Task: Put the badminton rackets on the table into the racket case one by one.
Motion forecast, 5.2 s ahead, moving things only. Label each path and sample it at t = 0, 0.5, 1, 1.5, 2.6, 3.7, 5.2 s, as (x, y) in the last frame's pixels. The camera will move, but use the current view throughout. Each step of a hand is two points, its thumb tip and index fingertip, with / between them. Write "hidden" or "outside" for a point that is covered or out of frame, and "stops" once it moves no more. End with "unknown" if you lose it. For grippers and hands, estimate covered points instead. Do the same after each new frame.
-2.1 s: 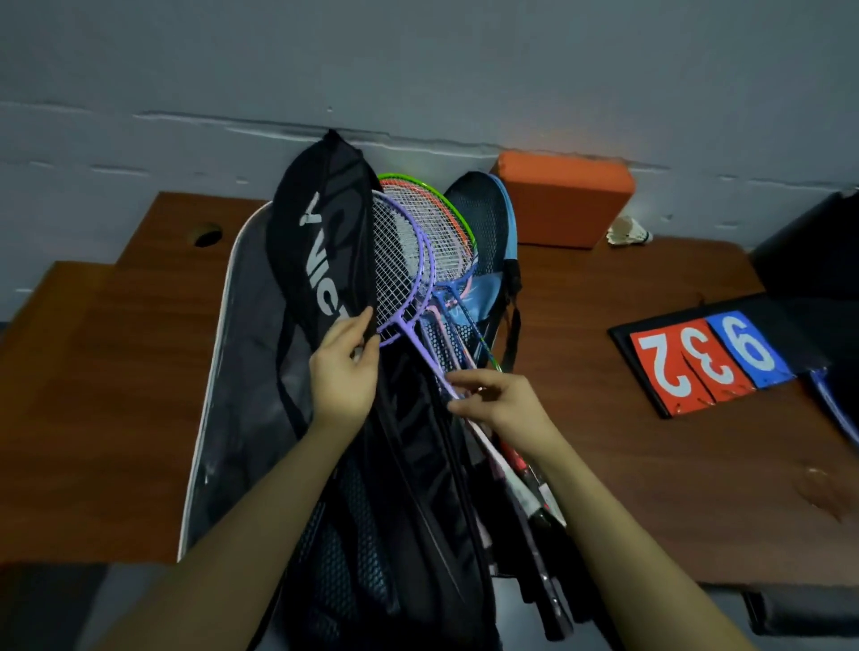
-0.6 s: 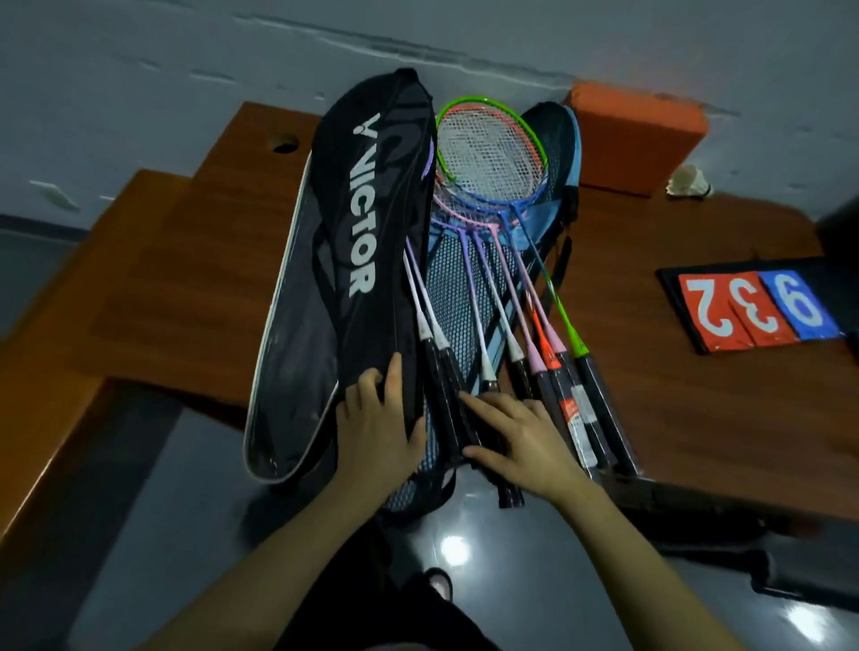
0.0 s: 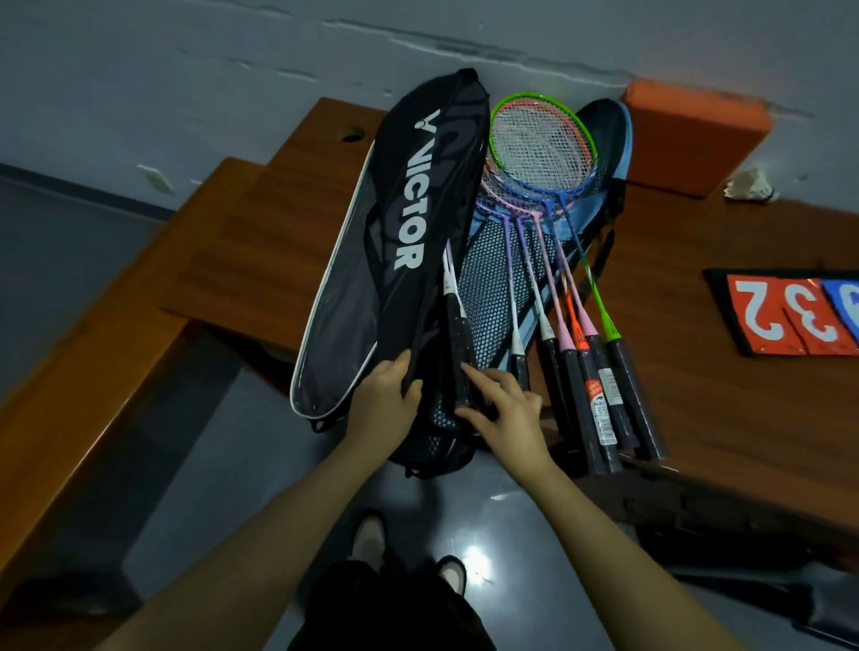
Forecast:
black Victor racket case: (416, 255) (405, 250) (405, 249) (397, 251) (404, 253) (436, 239) (405, 215)
pair of purple badminton rackets: (450, 273) (434, 279) (434, 285) (415, 292) hidden hidden (410, 183)
left hand: (416, 379)/(414, 345) (408, 373)/(413, 335) (404, 364)/(398, 329) (393, 359)/(388, 330) (411, 344)/(408, 320) (439, 197)/(447, 181) (407, 136)/(409, 110)
right hand: (456, 408)/(463, 363) (428, 405)/(444, 364) (439, 434)/(441, 370) (405, 426)/(417, 383) (422, 400)/(434, 368) (472, 229)/(492, 211) (449, 129)/(460, 122)

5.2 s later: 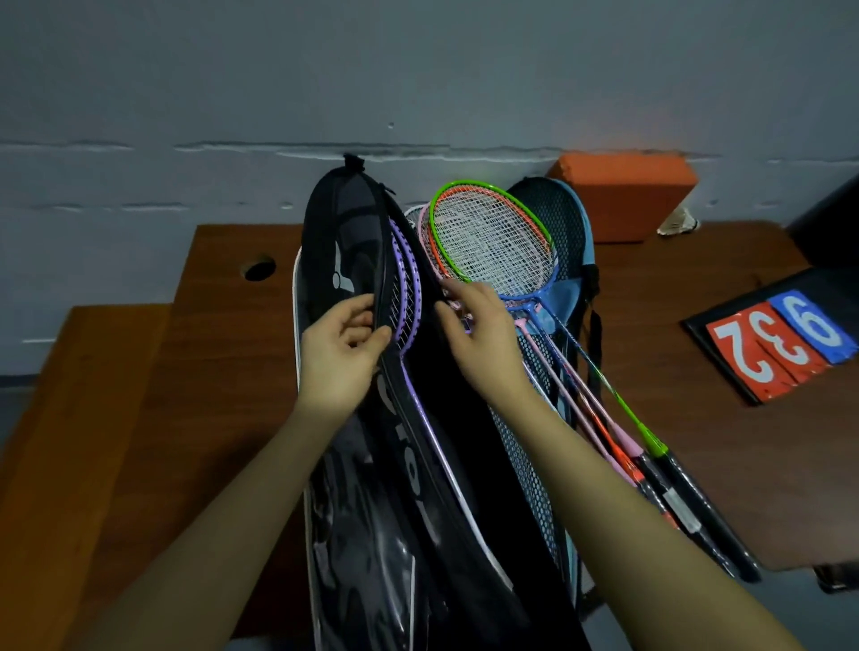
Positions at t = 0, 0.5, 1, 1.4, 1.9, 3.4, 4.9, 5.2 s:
black Victor racket case: (419, 430) (421, 422) (416, 426) (408, 439) (403, 448) (428, 496) (454, 478) (492, 517)
pair of purple badminton rackets: (409, 383) (416, 381) (417, 365) (406, 372) (413, 375) hidden hidden hidden
left hand: (388, 328)/(376, 291) (400, 306)/(370, 266) (395, 323)/(383, 273) (378, 337)/(356, 287) (342, 300)/(337, 256) (422, 375)/(432, 357) (469, 402)/(472, 394) (561, 524)/(580, 493)
right hand: (438, 304)/(440, 283) (408, 240)/(398, 222) (384, 195)/(389, 168) (369, 234)/(362, 225) (371, 237)/(364, 231) (458, 379)/(449, 374) (597, 536)/(591, 534) (606, 541)/(599, 537)

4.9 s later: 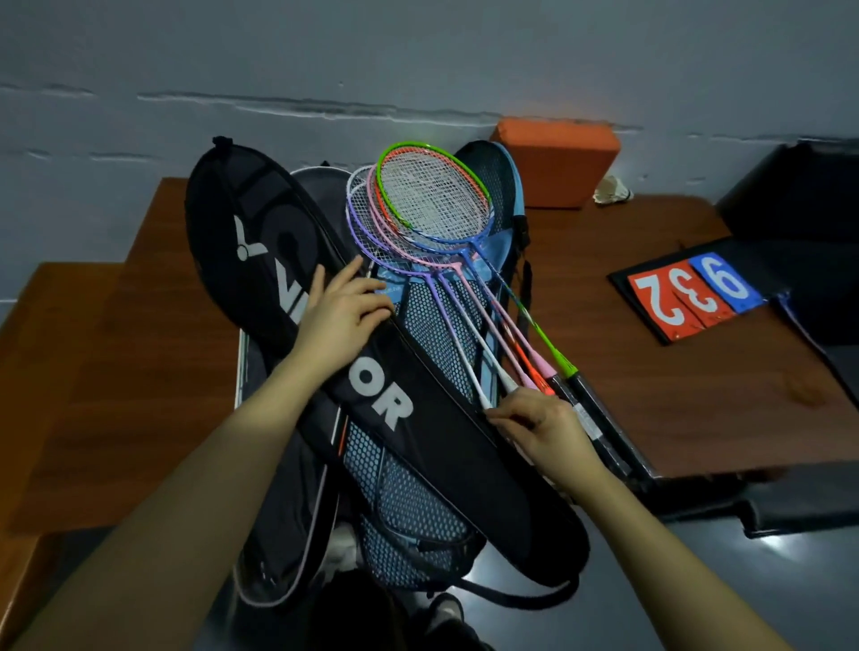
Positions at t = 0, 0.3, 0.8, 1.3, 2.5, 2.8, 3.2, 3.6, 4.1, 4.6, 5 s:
black Victor racket case: (369, 369) (392, 390) (390, 399) (390, 390) (347, 355) (346, 358) (357, 377) (304, 358) (179, 359) (125, 359) (143, 358)
left hand: (386, 306)/(391, 302) (456, 400)/(475, 377) (443, 376)/(454, 367) (519, 450)/(526, 427) (398, 418)/(353, 387) (403, 424)/(360, 396) (397, 435)/(375, 404) (324, 422)/(296, 383) (152, 403)/(148, 362) (77, 421)/(65, 380) (111, 436)/(116, 414)
right hand: (493, 419)/(486, 416) (492, 412)/(486, 408) (530, 441)/(527, 441) (563, 465)/(559, 463) (448, 404)/(454, 365) (435, 412)/(434, 370) (442, 428)/(437, 394) (379, 427)/(382, 386) (199, 403)/(224, 361) (140, 413)/(159, 368) (173, 422)/(185, 384)

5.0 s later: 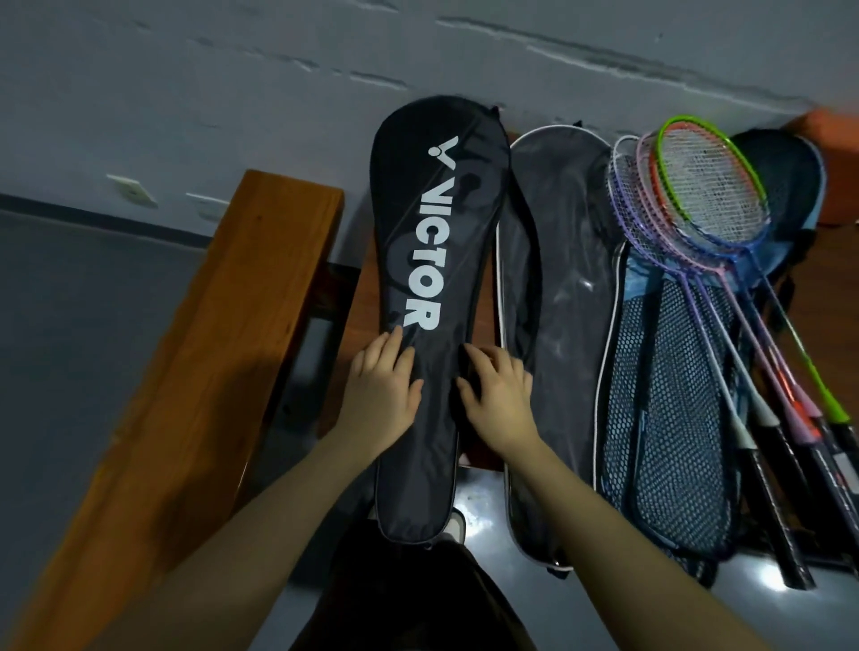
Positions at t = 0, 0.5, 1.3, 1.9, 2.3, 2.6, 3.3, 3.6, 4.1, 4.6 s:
clear-front racket case with white piping: (553, 336) (561, 341) (600, 346) (600, 352) (590, 349) (585, 340) (557, 325) (571, 308) (583, 302) (579, 321)
left hand: (419, 379)/(407, 356) (559, 358)/(555, 333) (629, 283)/(613, 265) (623, 282)/(631, 275) (614, 280)/(621, 262) (628, 301)/(628, 282) (538, 290)/(514, 269) (549, 272)/(529, 262) (627, 184)/(614, 187) (584, 218)/(583, 204)
right hand: (462, 377)/(469, 342) (592, 358)/(611, 347) (620, 324)/(649, 306) (633, 341)/(664, 320) (646, 282)/(655, 264) (635, 257)/(636, 250) (595, 256)/(598, 226) (593, 234)/(590, 199) (596, 261)/(618, 236) (623, 304)/(646, 271)

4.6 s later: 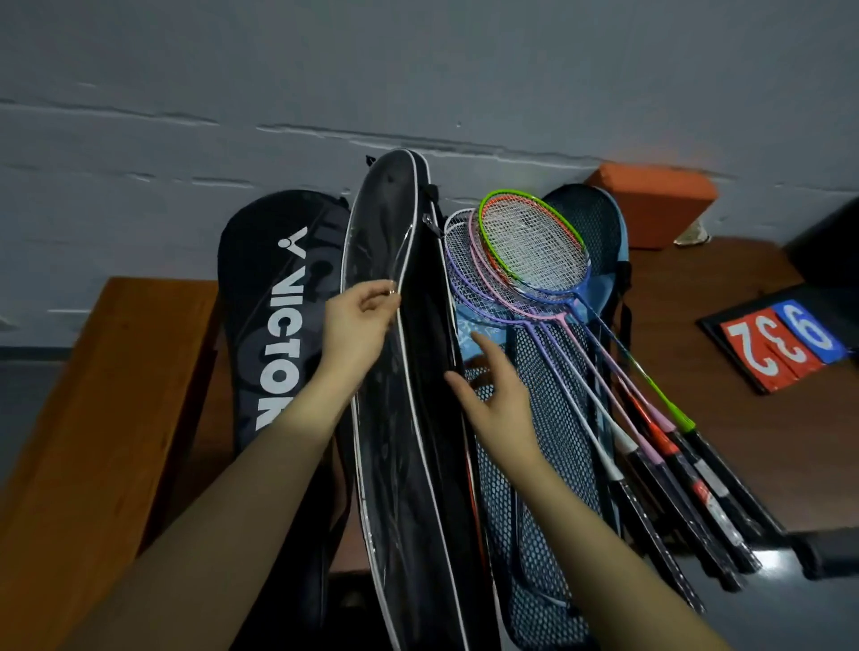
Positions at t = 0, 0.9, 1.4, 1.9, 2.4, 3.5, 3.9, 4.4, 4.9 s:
clear-front racket case with white piping: (413, 396) (462, 388) (519, 376) (533, 388) (527, 386) (523, 378) (525, 381) (534, 389) (586, 369)
pair of green and orange badminton rackets: (607, 338) (607, 338) (607, 338) (607, 338) (602, 333) (597, 341) (609, 354) (634, 354) (689, 338)
left hand: (397, 297)/(396, 284) (417, 358)/(426, 323) (505, 331)/(492, 288) (521, 344)/(510, 306) (533, 342)/(519, 309) (518, 342)/(510, 309) (525, 345)/(515, 313) (530, 334)/(519, 303) (574, 303)/(556, 273)
right hand: (448, 373)/(466, 336) (477, 341)/(490, 296) (531, 334)/(526, 304) (554, 344)/(547, 315) (627, 356)/(619, 341) (611, 362)/(607, 335) (621, 384)/(613, 344) (638, 365)/(633, 336) (703, 357)/(699, 327)

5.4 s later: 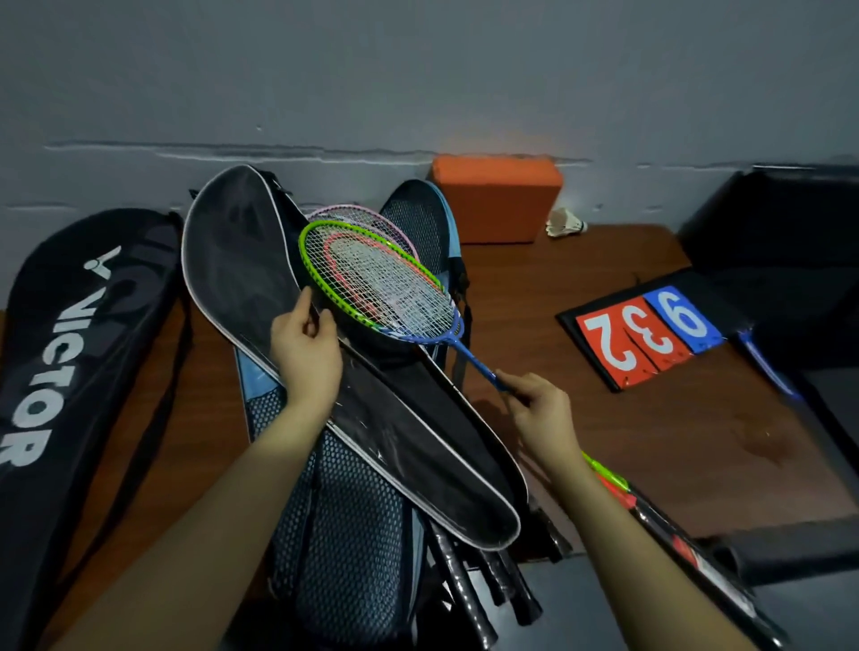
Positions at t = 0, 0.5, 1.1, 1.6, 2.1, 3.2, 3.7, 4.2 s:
clear-front racket case with white piping: (356, 369) (347, 377) (350, 378) (326, 382) (295, 381) (327, 444) (295, 464) (257, 498)
pair of green and orange badminton rackets: (490, 376) (489, 383) (458, 417) (363, 366) (341, 364) (357, 409) (315, 444) (262, 455)
left hand: (320, 307)/(299, 282) (351, 309)/(328, 281) (362, 310)/(353, 283) (305, 333)/(293, 298) (292, 341)/(287, 316) (411, 585)/(378, 536) (378, 594)/(368, 540) (343, 612)/(320, 555)
right hand: (508, 397)/(494, 372) (496, 404)/(487, 378) (467, 438)/(453, 407) (367, 381)/(356, 351) (350, 386)/(350, 368) (511, 600)/(491, 545) outside/(423, 585) outside/(392, 597)

